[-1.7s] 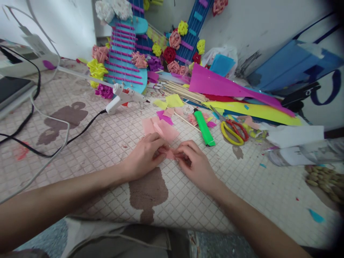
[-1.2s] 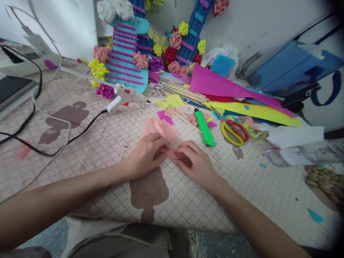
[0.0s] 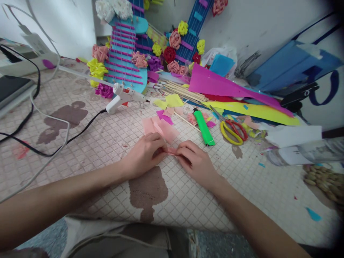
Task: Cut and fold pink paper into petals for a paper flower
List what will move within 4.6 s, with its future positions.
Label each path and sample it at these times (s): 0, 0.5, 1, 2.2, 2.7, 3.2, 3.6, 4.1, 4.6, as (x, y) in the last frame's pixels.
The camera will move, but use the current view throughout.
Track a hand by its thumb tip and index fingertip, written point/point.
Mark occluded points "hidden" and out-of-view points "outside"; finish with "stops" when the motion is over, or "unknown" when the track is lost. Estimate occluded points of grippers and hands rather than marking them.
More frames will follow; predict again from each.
pink paper piece: (171, 151) (172, 151) (172, 149) (172, 147) (172, 148) (174, 146) (173, 144) (174, 145) (175, 137)
left hand: (165, 152)/(166, 154) (167, 150)/(166, 151) (166, 146)/(165, 147) (168, 145)/(168, 143) (171, 146)/(168, 149) (170, 142)/(166, 147) (170, 141)/(167, 147) (174, 144)/(170, 149) (169, 136)/(168, 138)
right hand: (179, 156)/(174, 157) (180, 152)/(178, 155) (180, 150)/(181, 153) (181, 149)/(180, 152) (173, 151)/(174, 151) (175, 146)/(177, 147) (179, 144)/(179, 147) (179, 145)/(178, 148) (196, 133)/(191, 135)

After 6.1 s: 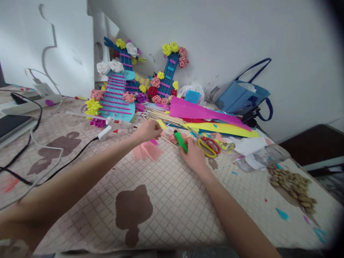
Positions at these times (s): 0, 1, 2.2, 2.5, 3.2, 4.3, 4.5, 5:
pink paper square: (152, 151) (155, 157) (153, 162) (152, 164) (154, 168) (152, 177) (153, 179) (158, 155)
left hand: (160, 134)/(161, 136) (151, 157)/(152, 159) (145, 166)/(147, 169) (144, 170)/(152, 165) (144, 175)/(147, 177) (150, 164)/(147, 166) (153, 166)/(150, 168) (162, 150)/(162, 149)
right hand: (182, 147)/(184, 143) (154, 165)/(155, 153) (163, 169)/(160, 172) (163, 169)/(160, 171) (165, 174)/(161, 176) (165, 161)/(157, 167) (157, 169)/(158, 171) (173, 150)/(174, 152)

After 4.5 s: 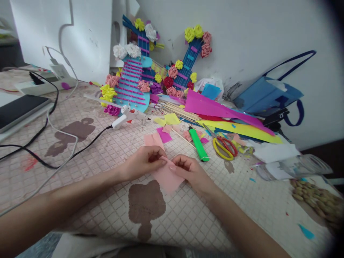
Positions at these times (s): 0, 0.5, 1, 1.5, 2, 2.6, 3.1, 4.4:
pink paper square: (169, 176) (174, 151) (172, 147) (166, 150) (167, 147) (167, 140) (153, 118) (153, 118)
yellow and red scissors: (221, 145) (221, 145) (220, 144) (221, 144) (203, 147) (192, 150) (180, 161) (179, 161)
left hand: (169, 162)/(165, 164) (180, 146)/(178, 145) (178, 144)/(176, 143) (176, 145)/(174, 145) (175, 142)/(173, 144) (174, 145)/(175, 141) (159, 121)/(158, 117) (160, 120)/(158, 118)
right hand: (173, 165)/(173, 168) (191, 148)/(191, 150) (216, 144)/(223, 145) (220, 144)/(227, 146) (192, 148)/(192, 151) (182, 153)/(182, 154) (178, 165)/(172, 166) (178, 167)/(172, 170)

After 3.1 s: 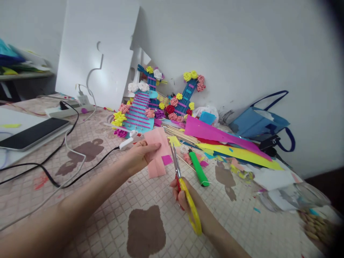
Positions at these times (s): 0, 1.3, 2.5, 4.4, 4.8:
pink paper square: (157, 143) (158, 143) (159, 146) (163, 151) (163, 154)
left hand: (163, 145)/(162, 142) (163, 145)/(162, 143) (165, 148)/(165, 145) (168, 152)/(170, 152) (169, 153)/(172, 153)

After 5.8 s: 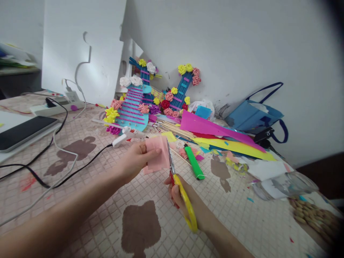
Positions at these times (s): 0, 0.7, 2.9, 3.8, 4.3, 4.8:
pink paper square: (157, 153) (159, 154) hidden (160, 158) (151, 150) (144, 142)
yellow and red scissors: (175, 178) hidden (177, 177) (175, 176) (188, 166) (212, 162)

